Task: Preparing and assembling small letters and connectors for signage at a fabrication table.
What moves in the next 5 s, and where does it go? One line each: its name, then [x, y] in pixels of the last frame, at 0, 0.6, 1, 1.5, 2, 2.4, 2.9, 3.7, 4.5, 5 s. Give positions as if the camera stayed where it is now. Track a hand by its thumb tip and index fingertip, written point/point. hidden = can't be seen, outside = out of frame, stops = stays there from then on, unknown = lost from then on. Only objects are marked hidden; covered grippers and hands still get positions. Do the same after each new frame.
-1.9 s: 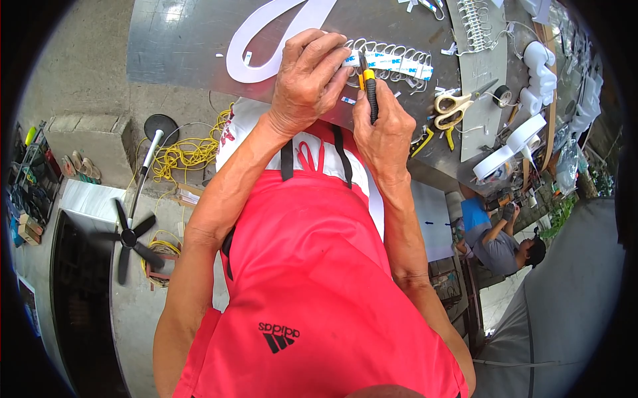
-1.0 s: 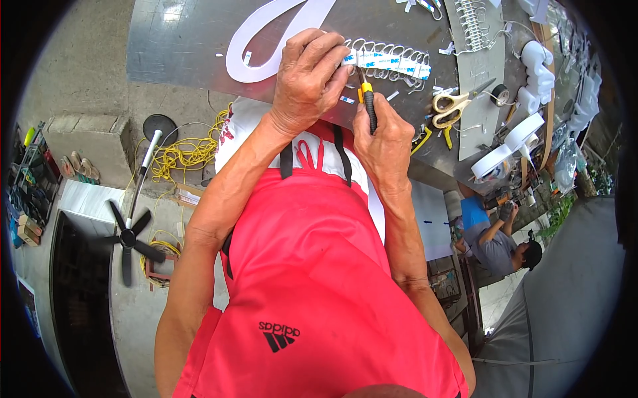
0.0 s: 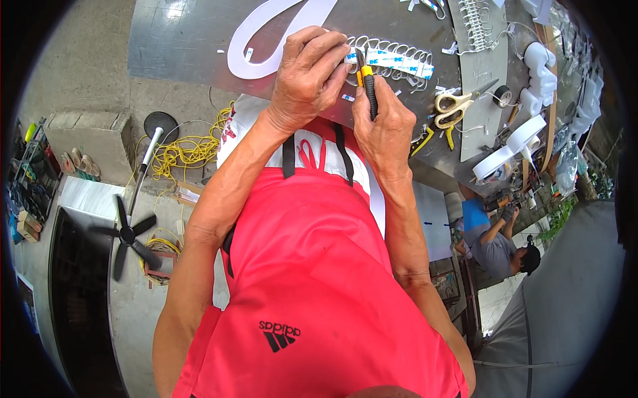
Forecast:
yellow and black utility knife: [370, 91] [366, 93] [374, 101] [369, 93] [365, 93] [364, 92] [362, 92] [364, 97] [366, 104] [366, 104]
right hand: [361, 94]/[370, 85] [359, 96]/[368, 91] [366, 105]/[375, 97] [359, 98]/[367, 88] [356, 97]/[365, 88] [356, 96]/[365, 87] [356, 98]/[367, 84] [359, 100]/[371, 87] [361, 109]/[372, 102] [361, 108]/[371, 107]

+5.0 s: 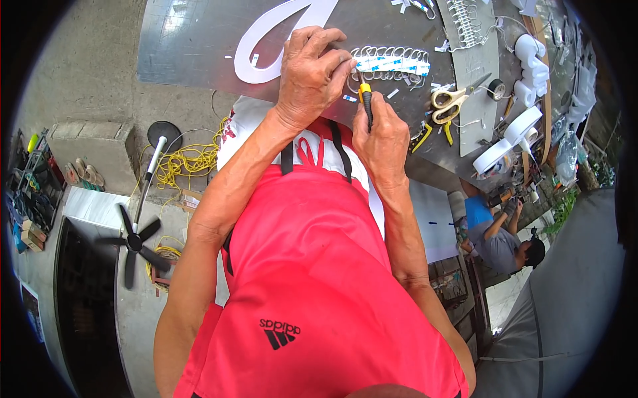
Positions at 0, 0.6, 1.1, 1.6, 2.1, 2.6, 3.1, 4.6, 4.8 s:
yellow and black utility knife: [366, 103] [364, 105] [404, 133] [473, 127] [474, 121] [478, 135] stops
string of white wired LED modules: [385, 64] [386, 63] [385, 64] [389, 63] [372, 47] [388, 57] [397, 72] [422, 99] [428, 113]
left hand: [350, 64]/[350, 56] [350, 59]/[346, 51] [349, 54]/[348, 48] [362, 75]/[369, 57] [395, 58]/[403, 31] [388, 61]/[394, 44] [415, 90]/[414, 71] [428, 100]/[423, 87] [433, 124]/[434, 108]
right hand: [362, 107]/[370, 106] [358, 109]/[368, 104] [393, 132]/[400, 121] [468, 125]/[476, 119] [468, 118]/[476, 114] [436, 94]/[441, 84] [417, 85]/[412, 75] [440, 108]/[437, 102] [451, 115]/[444, 109]

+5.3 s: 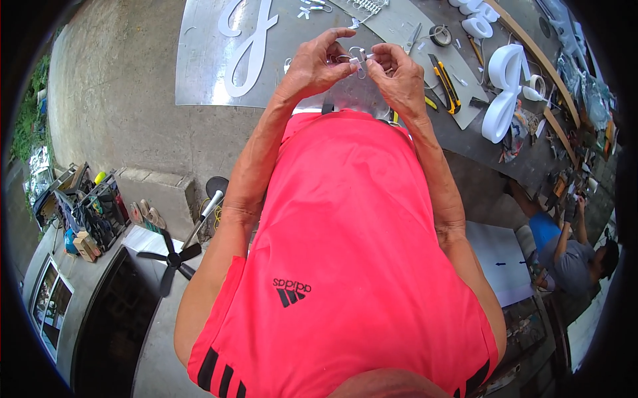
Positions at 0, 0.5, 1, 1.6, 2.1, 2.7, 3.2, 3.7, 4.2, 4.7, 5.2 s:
string of white wired LED modules: [351, 65] [349, 66] [351, 65] [352, 74] [349, 85] [354, 87] [355, 79] [354, 75] [355, 68] [364, 61] [359, 65]
left hand: [356, 67]/[353, 34] [359, 70]/[359, 39] [357, 68]/[355, 50] [359, 80]/[350, 73] [353, 89]/[346, 84] [354, 87]/[354, 84] [351, 85]/[354, 60] [356, 81]/[357, 64] [359, 71]/[354, 72] [362, 66]/[363, 63] [362, 70]/[361, 64]
right hand: [369, 63]/[367, 57] [363, 69]/[360, 61] [365, 69]/[364, 62] [365, 78]/[365, 75] [359, 88]/[366, 87] [368, 84]/[364, 85] [385, 73]/[386, 72] [362, 79]/[366, 78] [362, 71]/[361, 70] [382, 59]/[381, 54] [370, 71]/[372, 68]

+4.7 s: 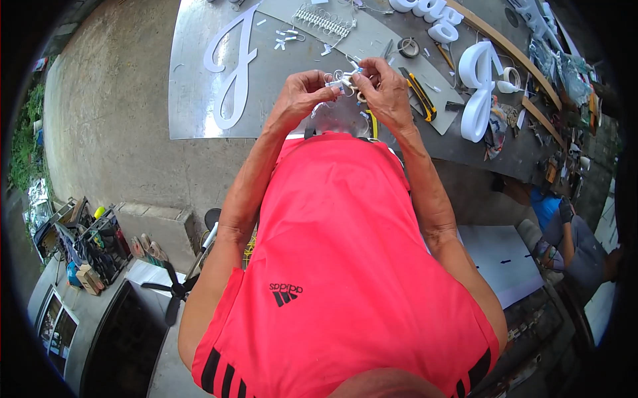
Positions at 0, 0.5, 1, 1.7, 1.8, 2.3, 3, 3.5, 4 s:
left hand: [336, 89]/[338, 86] [338, 93]/[337, 86] [338, 84]/[333, 83] [339, 86]/[337, 83] [340, 86]/[339, 83] [345, 79]/[343, 74] [345, 81]/[343, 59] [340, 87]/[337, 78] [338, 83]/[328, 83]
right hand: [354, 79]/[353, 75] [345, 93]/[347, 90] [344, 87]/[346, 85] [341, 85]/[344, 90] [342, 85]/[344, 90] [350, 81]/[351, 81] [360, 77]/[360, 72] [347, 86]/[346, 82] [343, 84]/[348, 79]

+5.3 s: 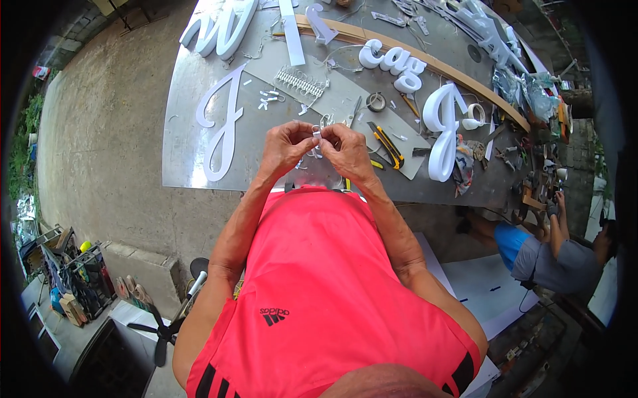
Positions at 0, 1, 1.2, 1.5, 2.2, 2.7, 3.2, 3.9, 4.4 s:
string of white wired LED modules: [317, 136] [321, 139] [322, 139] [326, 137] [311, 149] [307, 148] stops
left hand: [317, 138]/[316, 130] [307, 129]/[317, 126] [325, 153]/[326, 129] [328, 148]/[328, 142] [301, 156]/[305, 147] [313, 152]/[310, 142] [312, 148]/[307, 145] [311, 145]/[310, 141] [309, 145]/[308, 139]
right hand: [322, 140]/[324, 135] [343, 135]/[341, 134] [351, 135]/[347, 133] [362, 125]/[356, 122] [362, 120]/[360, 117] [317, 149]/[315, 149] [316, 146]/[314, 148] [318, 142]/[316, 147] [326, 139]/[327, 139]

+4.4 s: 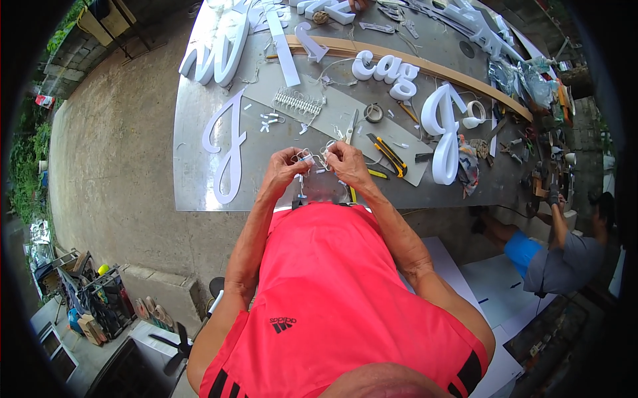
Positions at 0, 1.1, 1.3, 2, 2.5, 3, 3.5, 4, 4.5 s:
left hand: [311, 162]/[309, 156] [315, 161]/[308, 157] [316, 158]/[312, 154] [314, 159]/[314, 147] [316, 160]/[311, 150] [315, 161]/[311, 158] [319, 162]/[319, 159] [313, 156]/[316, 153] [319, 159]/[315, 142]

